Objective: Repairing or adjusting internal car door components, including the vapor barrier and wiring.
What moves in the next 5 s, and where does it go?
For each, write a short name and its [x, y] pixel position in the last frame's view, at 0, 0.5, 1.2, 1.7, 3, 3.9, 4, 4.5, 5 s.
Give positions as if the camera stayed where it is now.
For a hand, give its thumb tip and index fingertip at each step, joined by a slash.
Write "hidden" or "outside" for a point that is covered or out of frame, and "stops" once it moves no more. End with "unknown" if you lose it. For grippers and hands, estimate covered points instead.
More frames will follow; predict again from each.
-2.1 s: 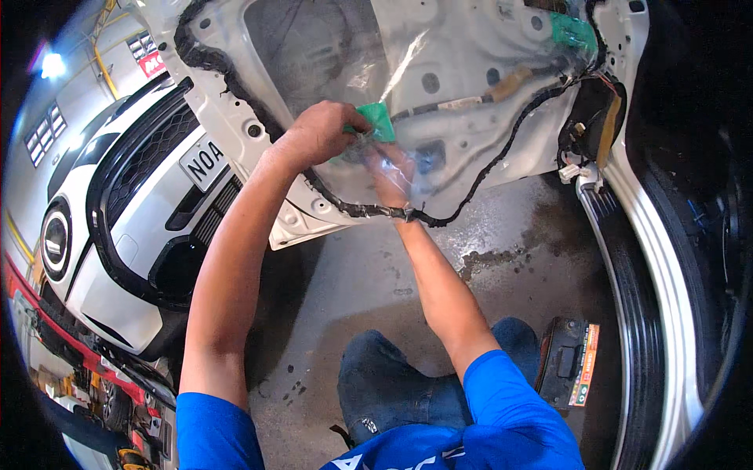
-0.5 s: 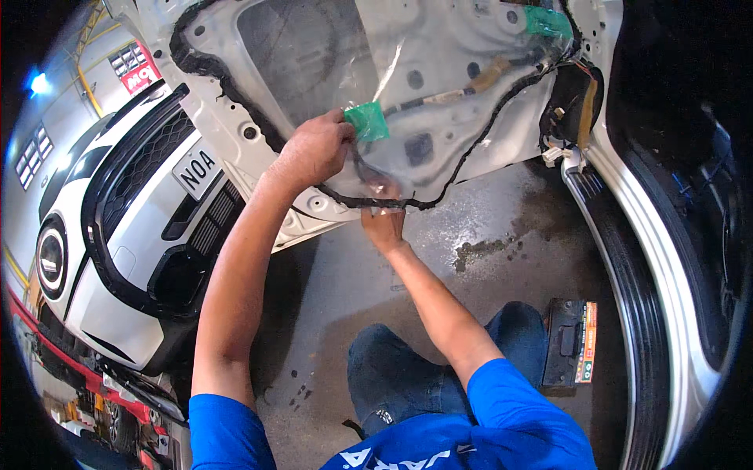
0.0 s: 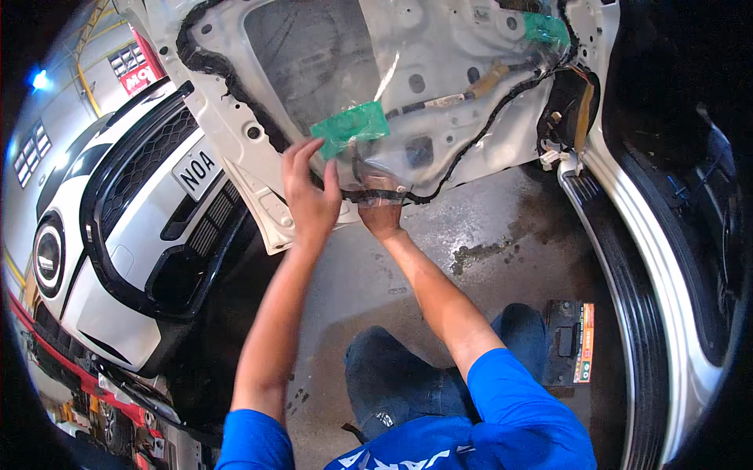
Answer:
clear plastic vapor barrier with green tape: [374, 78] [373, 81] [367, 80] [371, 78] [313, 72] [337, 59] [330, 54] [346, 71] [376, 94]
thin black wire with small white plug: [367, 170] hidden hidden [375, 224] stops
left hand: [330, 164]/[320, 147] [331, 211]/[327, 216] [383, 208]/[374, 182] [330, 160]/[334, 143] [364, 155]/[362, 152] [375, 116]/[376, 118] [372, 112]/[374, 119] [369, 149]/[360, 136] [313, 198]/[340, 177]
right hand: [357, 185]/[360, 171] [357, 234]/[355, 223] [426, 192]/[417, 192] [422, 192]/[413, 194] [311, 29]/[307, 47] [366, 57]/[364, 67] [358, 54]/[357, 64] [375, 79]/[376, 95] [425, 224]/[420, 223]

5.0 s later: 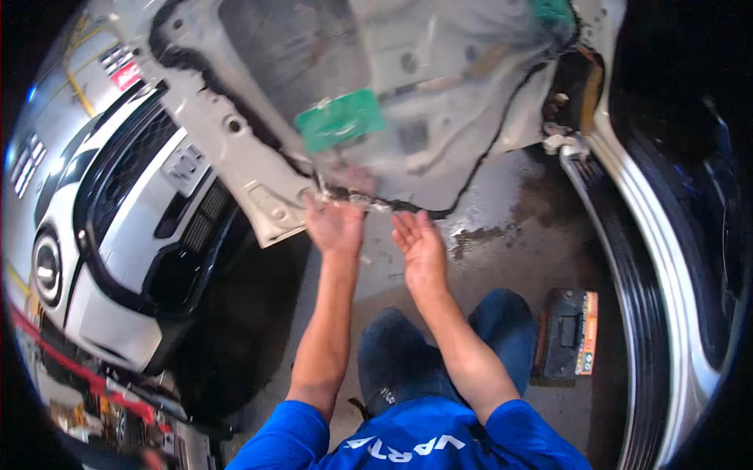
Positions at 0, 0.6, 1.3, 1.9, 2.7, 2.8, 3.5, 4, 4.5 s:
clear plastic vapor barrier with green tape: [365, 76] [370, 45] [390, 27] [407, 23] [421, 32] [424, 31] [435, 23] [441, 24] [446, 20]
left hand: [302, 190]/[330, 166] [317, 181]/[319, 183] [492, 119]/[501, 131] [512, 70]/[517, 73] [541, 68]/[531, 66] [543, 66]/[532, 65] [555, 77]/[541, 71] [561, 78]/[554, 73] [565, 82]/[565, 84]
right hand: [421, 212]/[416, 211] [516, 197]/[513, 189] [563, 55]/[559, 54] [555, 45]/[556, 47] [567, 63]/[561, 63] [570, 63]/[568, 62] [579, 66]/[577, 67] [578, 67]/[577, 68] [575, 64]/[571, 62]

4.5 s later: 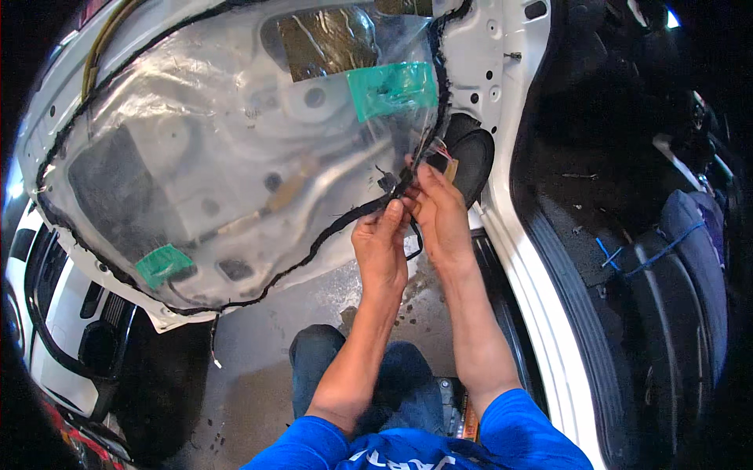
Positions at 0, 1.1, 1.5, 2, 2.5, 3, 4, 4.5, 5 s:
clear plastic vapor barrier with green tape: [241, 150] [233, 149] [228, 151] [216, 127] [224, 112] [228, 108] [247, 105] [237, 103] [225, 110]
yellow foam-wrapped wire with white connector: [451, 170] [451, 170] [441, 205] [478, 205] [517, 161] [515, 169] [519, 152] [539, 119] [511, 142]
left hand: [394, 202]/[395, 205] [389, 193]/[398, 194] [345, 174]/[346, 134] [303, 151]/[331, 120] [350, 158]/[363, 129] [428, 228]/[421, 198] [410, 150]/[412, 112] [362, 90]/[354, 82] [353, 94]/[348, 92]
right hand: [417, 171]/[415, 166] [428, 109]/[423, 84] [436, 177]/[466, 152] [496, 230]/[479, 198] [529, 176]/[524, 151] [577, 184]/[567, 165] [562, 177]/[561, 162] [608, 107]/[589, 81] [576, 138]/[581, 132]

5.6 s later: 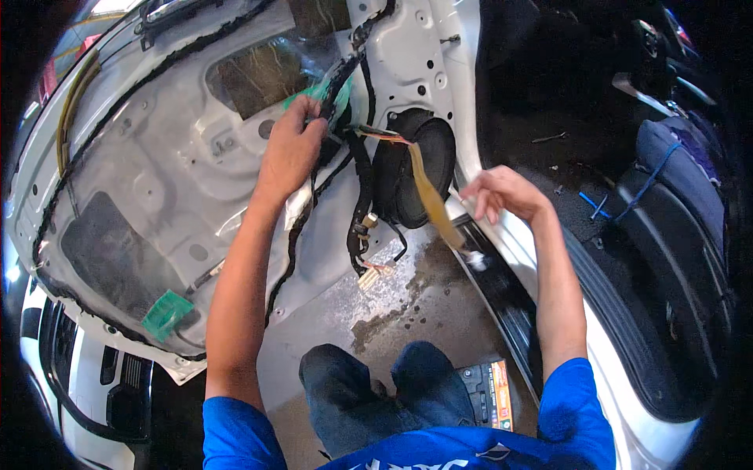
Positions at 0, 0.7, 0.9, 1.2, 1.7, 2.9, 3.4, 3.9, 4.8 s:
clear plastic vapor barrier with green tape: [194, 159] [194, 161] [198, 157] [202, 152] [209, 157] [210, 160] [208, 161] [207, 162] [197, 167]
black speaker wire: [401, 241] [419, 188] [424, 173] [439, 159] hidden [426, 83] [422, 83] [406, 87] [391, 89]
right hand: [474, 182]/[466, 195] [414, 188]/[412, 195] [449, 215]/[451, 208] [477, 180]/[484, 162] [519, 204]/[516, 203] [434, 106]/[440, 103] [430, 102]/[435, 102] [424, 107]/[434, 108] [411, 105]/[407, 82]

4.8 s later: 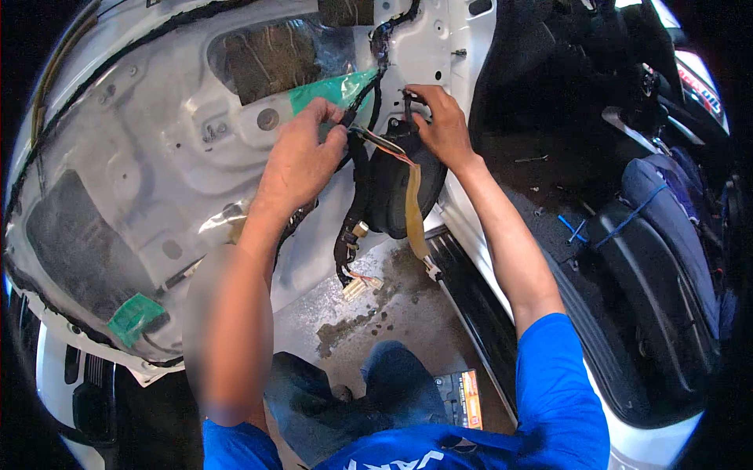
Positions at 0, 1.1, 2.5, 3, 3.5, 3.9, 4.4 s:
clear plastic vapor barrier with green tape: [182, 153] [179, 165] [184, 154] [181, 161] [175, 163] [158, 151] [158, 153]
yellow foam-wrapped wire with white connector: [414, 214] [414, 214] [414, 214] [427, 228] [444, 181] [424, 158] [414, 164]
black speaker wire: [408, 96] [389, 108] [423, 105] stops
left hand: [337, 129]/[328, 121] [325, 114]/[318, 109] [320, 123]/[318, 105] [342, 167]/[364, 125] [344, 151]/[334, 124] [288, 95]/[302, 94] [310, 114]/[303, 120]
right hand: [415, 114]/[416, 90] [415, 106]/[409, 103] [459, 134]/[460, 122] [447, 282]/[437, 252] [446, 235]/[440, 215] [366, 173]/[357, 149] [349, 145]/[342, 125]

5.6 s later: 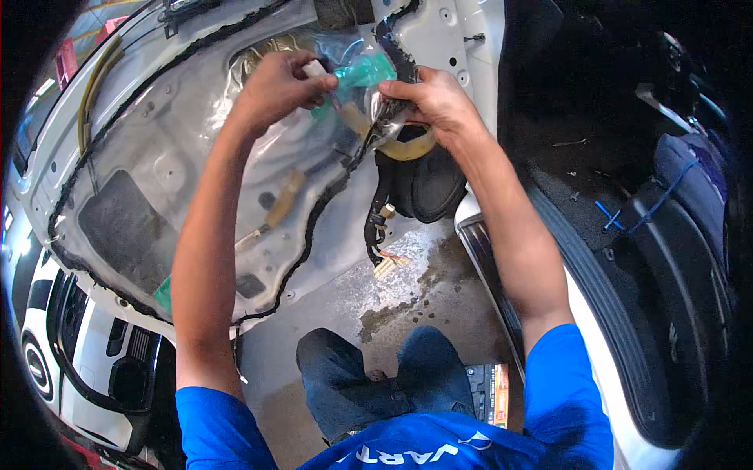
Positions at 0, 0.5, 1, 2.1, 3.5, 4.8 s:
clear plastic vapor barrier with green tape: [229, 159] [235, 160] [229, 151] [226, 159] [222, 154] [256, 156]
yellow foam-wrapped wire with white connector: [382, 139] [300, 55] [455, 180] [441, 141] [288, 48] [419, 198]
left hand: [338, 82]/[333, 72] [213, 9]/[207, 9] [505, 204]/[550, 99] [359, 123]/[381, 95] [331, 57]/[323, 36] [408, 226]/[424, 213]
right hand: [384, 79]/[390, 79] [403, 104]/[420, 88] [418, 127]/[429, 97] [428, 128]/[416, 98] [468, 91]/[463, 79] [402, 249]/[402, 237]

